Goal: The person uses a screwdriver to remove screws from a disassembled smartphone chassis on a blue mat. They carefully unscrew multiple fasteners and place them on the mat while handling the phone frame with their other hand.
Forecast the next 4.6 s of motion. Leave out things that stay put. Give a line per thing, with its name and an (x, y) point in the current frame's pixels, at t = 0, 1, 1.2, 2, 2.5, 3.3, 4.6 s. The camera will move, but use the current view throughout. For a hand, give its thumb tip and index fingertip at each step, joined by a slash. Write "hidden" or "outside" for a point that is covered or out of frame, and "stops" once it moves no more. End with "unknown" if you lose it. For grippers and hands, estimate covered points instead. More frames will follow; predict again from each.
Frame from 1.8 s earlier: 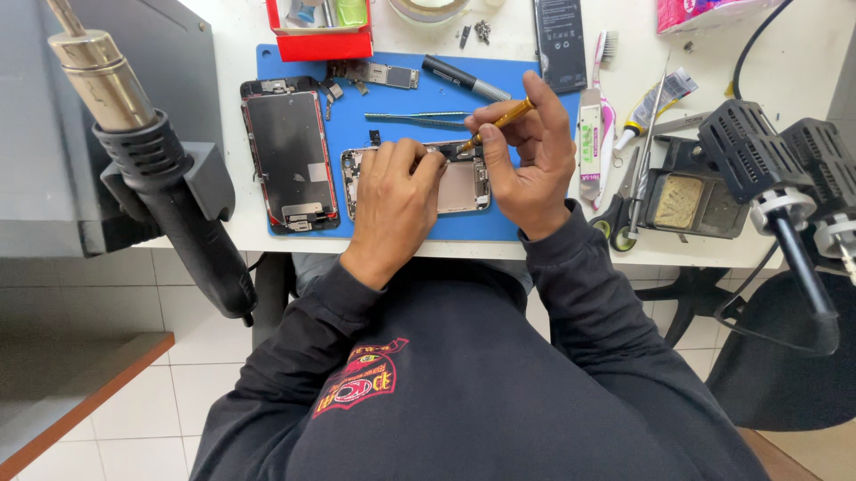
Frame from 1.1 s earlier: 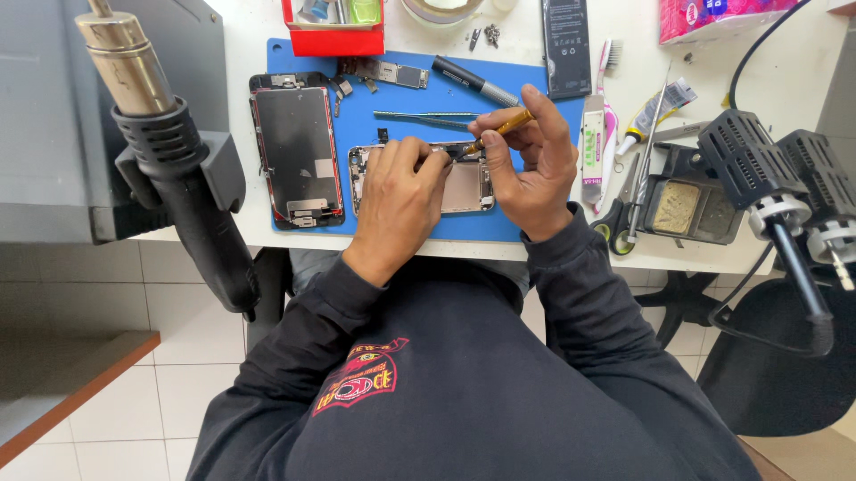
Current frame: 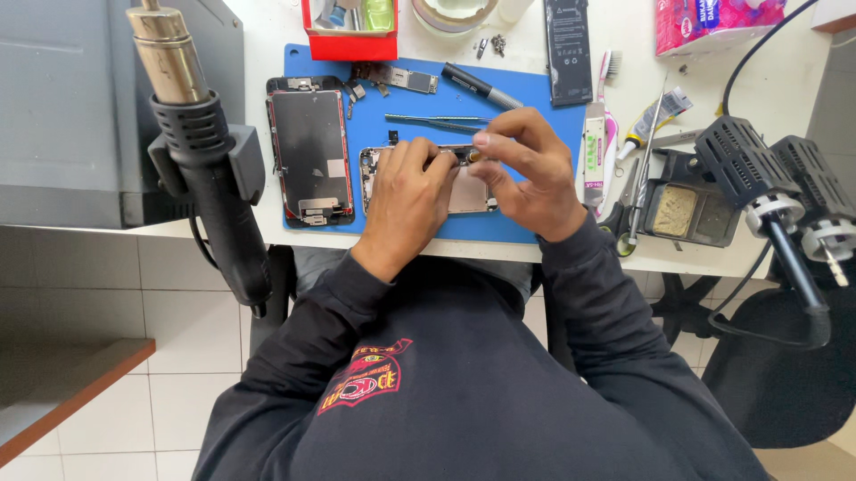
gold precision screwdriver: (477, 154) (478, 148) (484, 141) (493, 139) (534, 110) (561, 100) (561, 97)
left hand: (454, 164)/(450, 168) (454, 166)/(451, 166) (455, 166)/(452, 166) (453, 166)/(451, 168) (460, 172)/(451, 164) (493, 144)/(481, 137) (445, 100)/(450, 94)
right hand: (474, 161)/(476, 138) (480, 148)/(473, 121) (477, 150)/(476, 112) (486, 148)/(497, 106) (529, 109)/(571, 60) (553, 101)/(606, 52) (559, 95)/(613, 53)

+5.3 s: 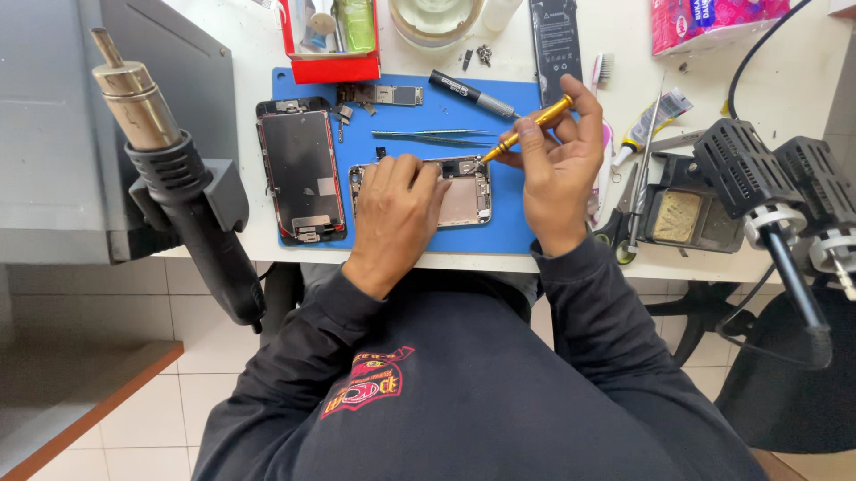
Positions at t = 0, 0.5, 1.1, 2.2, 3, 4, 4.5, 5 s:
gold precision screwdriver: (526, 128) (520, 129) (527, 130) (519, 136) (523, 137) (534, 157) (526, 154) (522, 157)
left hand: (445, 180)/(431, 180) (435, 172)/(439, 184) (455, 185)/(440, 184) (434, 175)/(438, 194) (432, 176)/(436, 194) (451, 180)/(440, 181) (448, 179)/(439, 179) (452, 180)/(450, 170)
right hand: (523, 120)/(562, 82) (520, 120)/(574, 85) (532, 120)/(580, 92) (527, 124)/(568, 86) (530, 125)/(570, 90) (529, 152)/(574, 120) (517, 154)/(559, 122) (515, 160)/(549, 129)

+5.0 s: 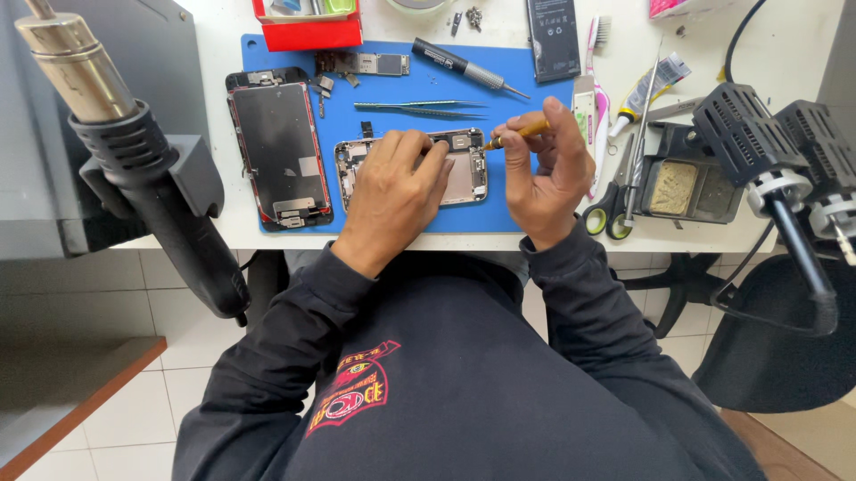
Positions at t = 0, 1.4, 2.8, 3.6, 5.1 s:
gold precision screwdriver: (522, 131) (512, 136) (502, 132) (502, 140) (523, 123)
left hand: (446, 159)/(444, 148) (455, 160)/(460, 155) (456, 159)/(460, 150) (450, 165)/(465, 150) (450, 161)/(461, 138)
right hand: (513, 134)/(550, 99) (503, 141)/(534, 107) (492, 137)/(500, 105) (492, 147)/(497, 113) (517, 131)/(551, 81)

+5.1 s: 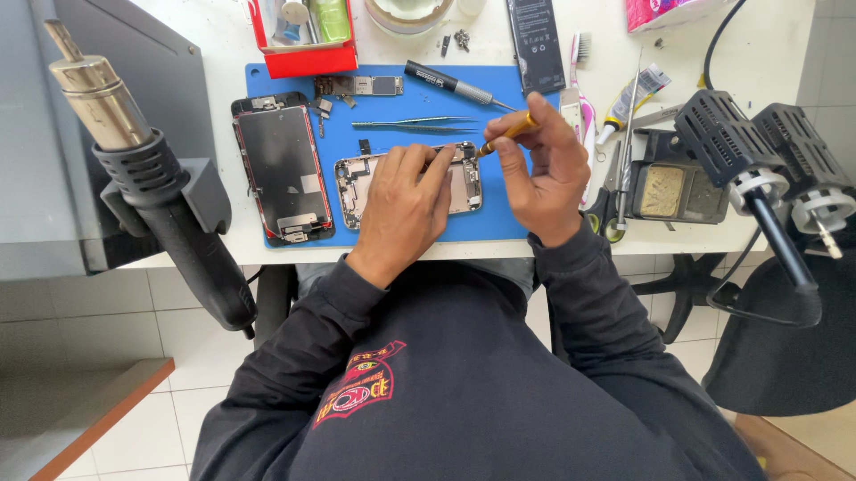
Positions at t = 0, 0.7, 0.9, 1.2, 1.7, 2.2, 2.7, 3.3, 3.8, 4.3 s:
gold precision screwdriver: (510, 134) (529, 94) (536, 85) (534, 86) (539, 88) (531, 135) (519, 149) (515, 146) (496, 161) (500, 160)
left hand: (443, 172)/(454, 150) (457, 144)/(453, 147) (437, 124)/(436, 125) (407, 104)/(403, 104) (404, 97)/(401, 110) (443, 157)/(441, 156) (456, 176)/(455, 167) (459, 188)/(463, 178) (455, 187)/(461, 177) (452, 188)/(461, 179)
right hand: (505, 141)/(533, 94) (534, 82)/(579, 42) (538, 73)/(582, 35) (533, 78)/(580, 37) (538, 82)/(583, 42) (525, 133)/(571, 93) (513, 150)/(546, 115) (511, 145)/(543, 109) (488, 163)/(498, 146) (494, 167)/(509, 136)

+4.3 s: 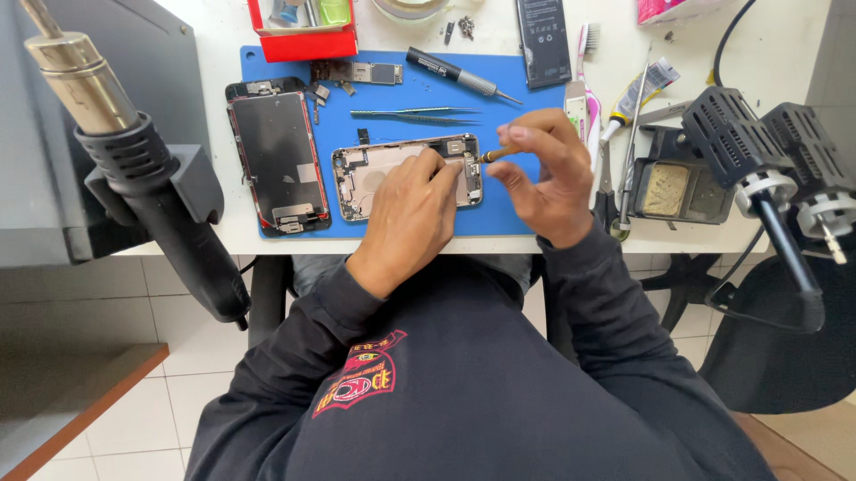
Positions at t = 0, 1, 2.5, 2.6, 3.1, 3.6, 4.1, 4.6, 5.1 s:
gold precision screwdriver: (500, 152) (496, 150) (519, 124) (520, 126) (519, 127) (530, 119) (539, 98) (536, 101) (546, 99)
left hand: (450, 179)/(460, 170) (453, 183)/(463, 169) (458, 175)/(457, 168) (460, 175)/(449, 180) (458, 173)/(453, 170) (466, 164)/(460, 166) (454, 143)/(453, 146) (397, 72)/(396, 82) (387, 80)/(396, 75)
right hand: (494, 159)/(511, 127) (494, 153)/(500, 123) (516, 120)/(559, 68) (514, 124)/(557, 72) (515, 124)/(559, 74) (525, 114)/(576, 63) (534, 91)/(593, 37) (531, 99)/(591, 47) (540, 94)/(598, 45)

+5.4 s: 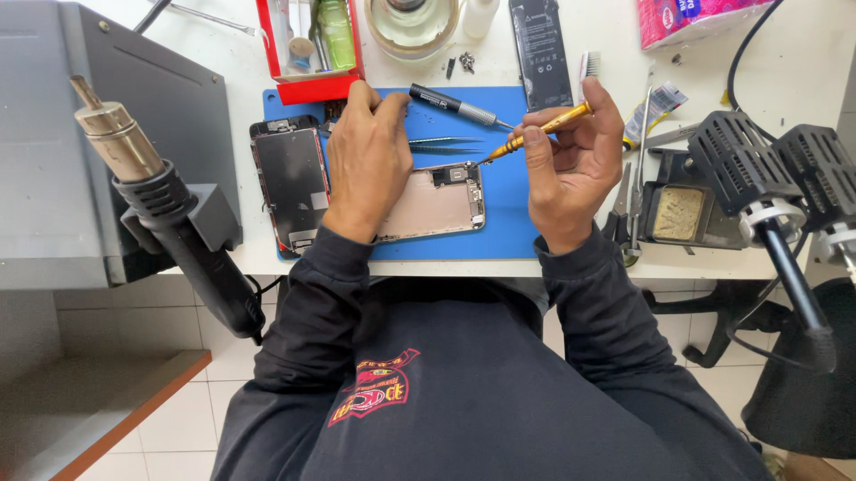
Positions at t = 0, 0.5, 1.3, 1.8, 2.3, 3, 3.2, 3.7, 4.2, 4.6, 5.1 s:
gold precision screwdriver: (536, 134) (538, 136) (537, 136) (539, 135) (540, 135) (529, 142) (526, 153) (506, 187) (486, 201) (483, 204) (488, 200)
left hand: (389, 120)/(403, 100) (397, 127)/(411, 109) (407, 137)/(420, 126) (407, 142)/(416, 137) (410, 139)/(426, 130) (427, 172)/(424, 136) (440, 186)/(455, 159) (461, 221)/(458, 209) (462, 221)/(460, 207) (460, 216)/(459, 208) (458, 215)/(458, 209)
right hand: (532, 127)/(585, 82) (533, 129)/(586, 85) (535, 128)/(587, 84) (533, 130)/(587, 86) (536, 128)/(590, 85) (528, 134)/(576, 93) (525, 147)/(570, 112) (503, 182)/(528, 151) (478, 200)/(475, 192) (483, 203)/(484, 190) (490, 202)/(486, 181)

